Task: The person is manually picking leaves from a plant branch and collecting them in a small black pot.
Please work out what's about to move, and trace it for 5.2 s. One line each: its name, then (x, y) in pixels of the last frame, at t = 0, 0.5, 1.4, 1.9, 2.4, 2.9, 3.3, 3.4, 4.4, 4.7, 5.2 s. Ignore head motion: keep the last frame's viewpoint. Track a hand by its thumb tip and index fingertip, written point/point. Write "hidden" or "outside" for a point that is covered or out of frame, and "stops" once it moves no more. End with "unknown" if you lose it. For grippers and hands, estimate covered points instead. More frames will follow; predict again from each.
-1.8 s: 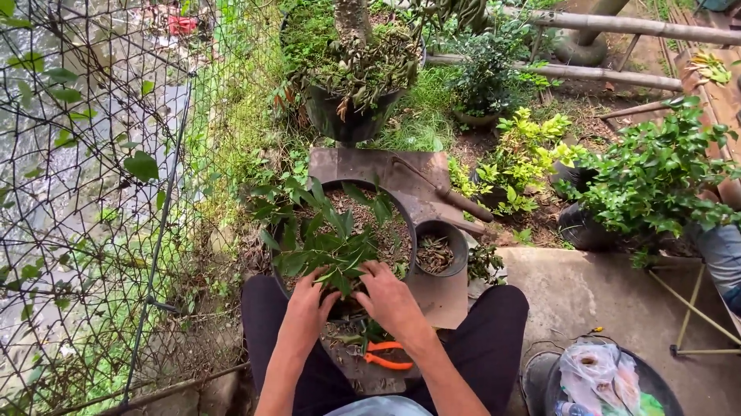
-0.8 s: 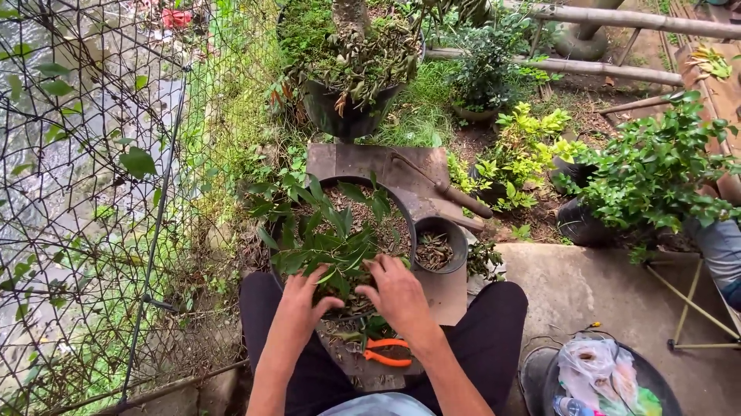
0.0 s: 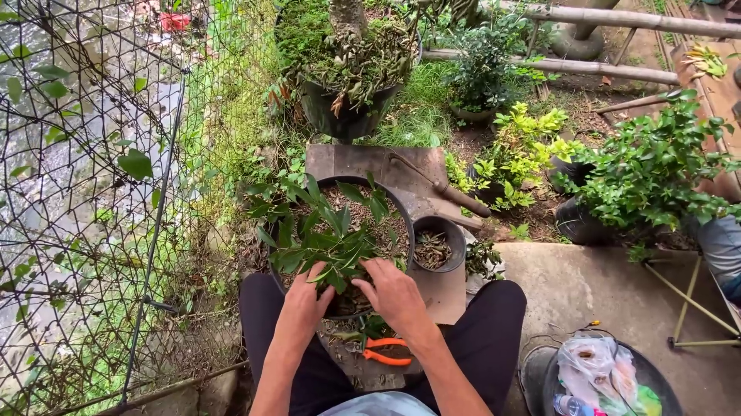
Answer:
small dry leaf piece: hidden hidden hidden hidden hidden (377, 268) (445, 240) (445, 241) hidden hidden hidden
left hand: (330, 292)/(324, 262) (333, 295)/(319, 269) (337, 288)/(343, 280) (330, 286)/(333, 266) (331, 286)/(334, 261) (329, 284)/(333, 266) (328, 285)/(331, 266) (328, 287)/(331, 265) (333, 288)/(335, 273) (333, 285)/(331, 270) (332, 300)/(324, 273)
right hand: (357, 281)/(361, 261) (367, 292)/(372, 272) (357, 289)/(359, 276) (363, 286)/(365, 276) (363, 282)/(365, 275) (382, 274)/(382, 265) (447, 245)/(450, 240) (448, 245)/(450, 241) (375, 282)/(371, 265) (371, 288)/(358, 268) (373, 285)/(364, 269)

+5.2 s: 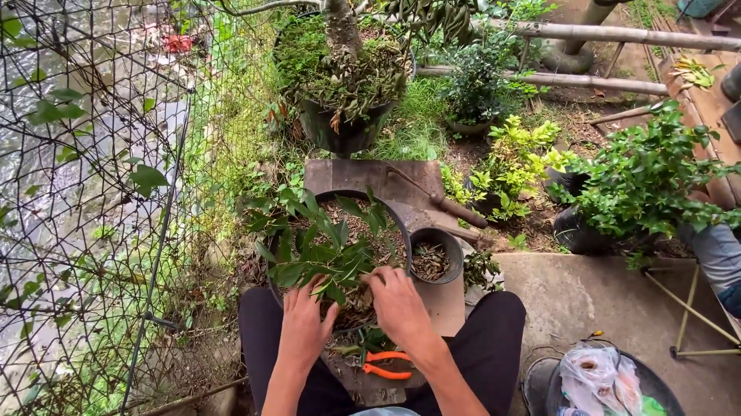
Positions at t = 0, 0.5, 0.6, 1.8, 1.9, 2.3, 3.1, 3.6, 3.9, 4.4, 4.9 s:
small dry leaf piece: hidden hidden hidden hidden hidden hidden (413, 266) (440, 243) hidden hidden hidden
left hand: (334, 307)/(327, 281) (341, 323)/(327, 283) (336, 315)/(329, 279) (336, 303)/(332, 277) (342, 303)/(342, 283) (330, 294)/(334, 279) (326, 293)/(323, 276) (323, 291)/(323, 273) (325, 290)/(329, 271) (340, 316)/(327, 285) (332, 303)/(333, 289)
right hand: (375, 292)/(366, 276) (358, 315)/(358, 282) (358, 309)/(354, 282) (365, 295)/(367, 272) (362, 297)/(361, 283) (358, 296)/(359, 285) (418, 275)/(417, 263) (444, 252)/(444, 245) (413, 280)/(409, 268) (352, 309)/(361, 274) (364, 297)/(375, 271)

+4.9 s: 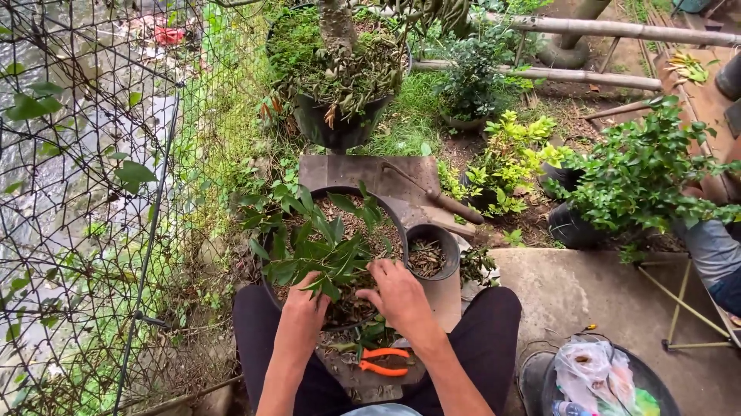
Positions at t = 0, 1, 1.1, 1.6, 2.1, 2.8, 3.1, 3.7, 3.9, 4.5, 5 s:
left hand: (326, 300)/(328, 286) (327, 299)/(327, 284) (328, 301)/(326, 289) (330, 302)/(328, 275) (317, 293)/(317, 276) (317, 298)/(314, 280) (318, 296)/(314, 277) (314, 297)/(312, 277) (311, 298)/(311, 276) (316, 300)/(313, 280) (317, 296)/(317, 279)
right hand: (359, 293)/(369, 267) (368, 293)/(355, 278) (372, 296)/(354, 281) (352, 288)/(352, 268) (369, 281)/(360, 269) (358, 294)/(356, 280) (353, 293)/(356, 274) (368, 294)/(366, 275) (373, 297)/(369, 281) (433, 271)/(433, 257) (367, 307)/(360, 301)

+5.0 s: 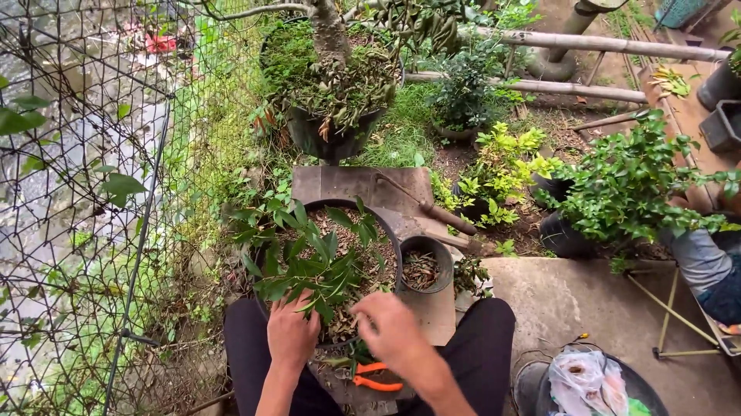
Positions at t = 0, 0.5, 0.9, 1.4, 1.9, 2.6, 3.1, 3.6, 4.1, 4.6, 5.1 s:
left hand: (313, 308)/(313, 290) (310, 305)/(312, 288) (313, 301)/(312, 289) (312, 305)/(313, 289) (314, 299)/(311, 294) (319, 299)/(315, 287) (322, 298)/(318, 286) (322, 306)/(323, 287) (318, 318)/(317, 297) (334, 325)/(313, 305) (326, 330)/(325, 304)
right hand: (364, 319)/(356, 313) (375, 301)/(368, 277) (376, 280)/(368, 262) (362, 245)/(339, 239) (376, 254)/(362, 238) (377, 278)/(363, 268) (328, 230)/(318, 213) (385, 283)/(370, 266) (384, 288)/(374, 276) (391, 296)/(377, 280) (347, 324)/(340, 299)

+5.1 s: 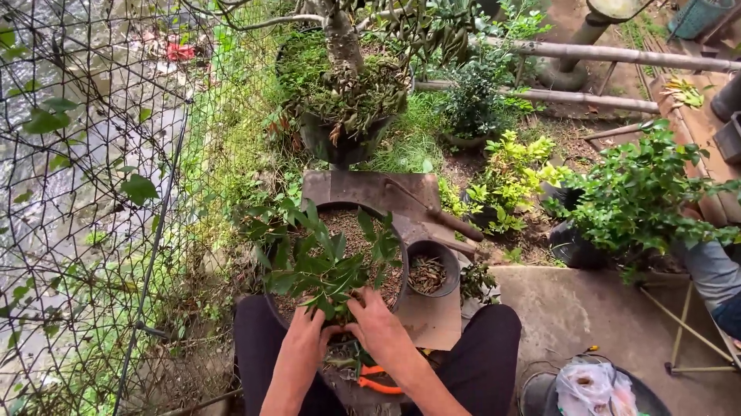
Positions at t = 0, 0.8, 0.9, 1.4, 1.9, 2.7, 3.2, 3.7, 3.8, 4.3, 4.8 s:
left hand: (331, 334)/(330, 307) (332, 320)/(327, 296) (343, 328)/(337, 310) (333, 330)/(318, 305) (326, 315)/(328, 292) (343, 331)/(326, 290) (328, 319)/(318, 285) (332, 310)/(333, 292) (335, 309)/(338, 297) (332, 318)/(333, 297) (322, 319)/(318, 290)
right hand: (351, 328)/(346, 303) (401, 306)/(402, 279) (385, 319)/(380, 300) (358, 326)/(357, 297) (347, 317)/(350, 297) (352, 314)/(354, 288) (350, 306)/(358, 284) (351, 309)/(359, 285) (349, 313)/(351, 298) (351, 310)/(355, 301) (351, 316)/(356, 293)

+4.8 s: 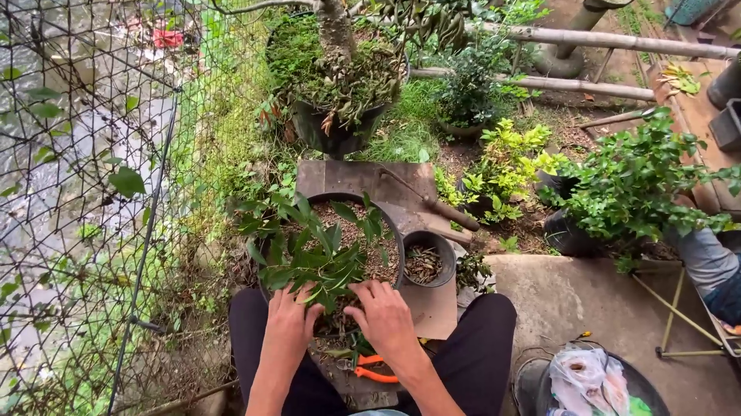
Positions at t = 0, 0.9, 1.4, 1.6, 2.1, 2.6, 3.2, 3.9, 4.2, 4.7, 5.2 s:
left hand: (319, 310)/(314, 281) (310, 295)/(317, 273) (316, 305)/(318, 286) (315, 305)/(315, 284) (321, 306)/(322, 288) (324, 314)/(320, 302) (319, 306)/(316, 287) (340, 292)/(328, 292) (347, 292)/(328, 299) (328, 303)/(328, 289) (332, 306)/(333, 293)
right hand: (348, 307)/(353, 284) (344, 313)/(346, 298) (344, 296)/(355, 283) (344, 300)/(349, 293) (343, 297)/(349, 291) (339, 297)/(347, 290) (343, 297)/(346, 291) (416, 283)/(415, 276) (430, 269)/(442, 247) (363, 289)/(353, 274) (367, 289)/(358, 278)

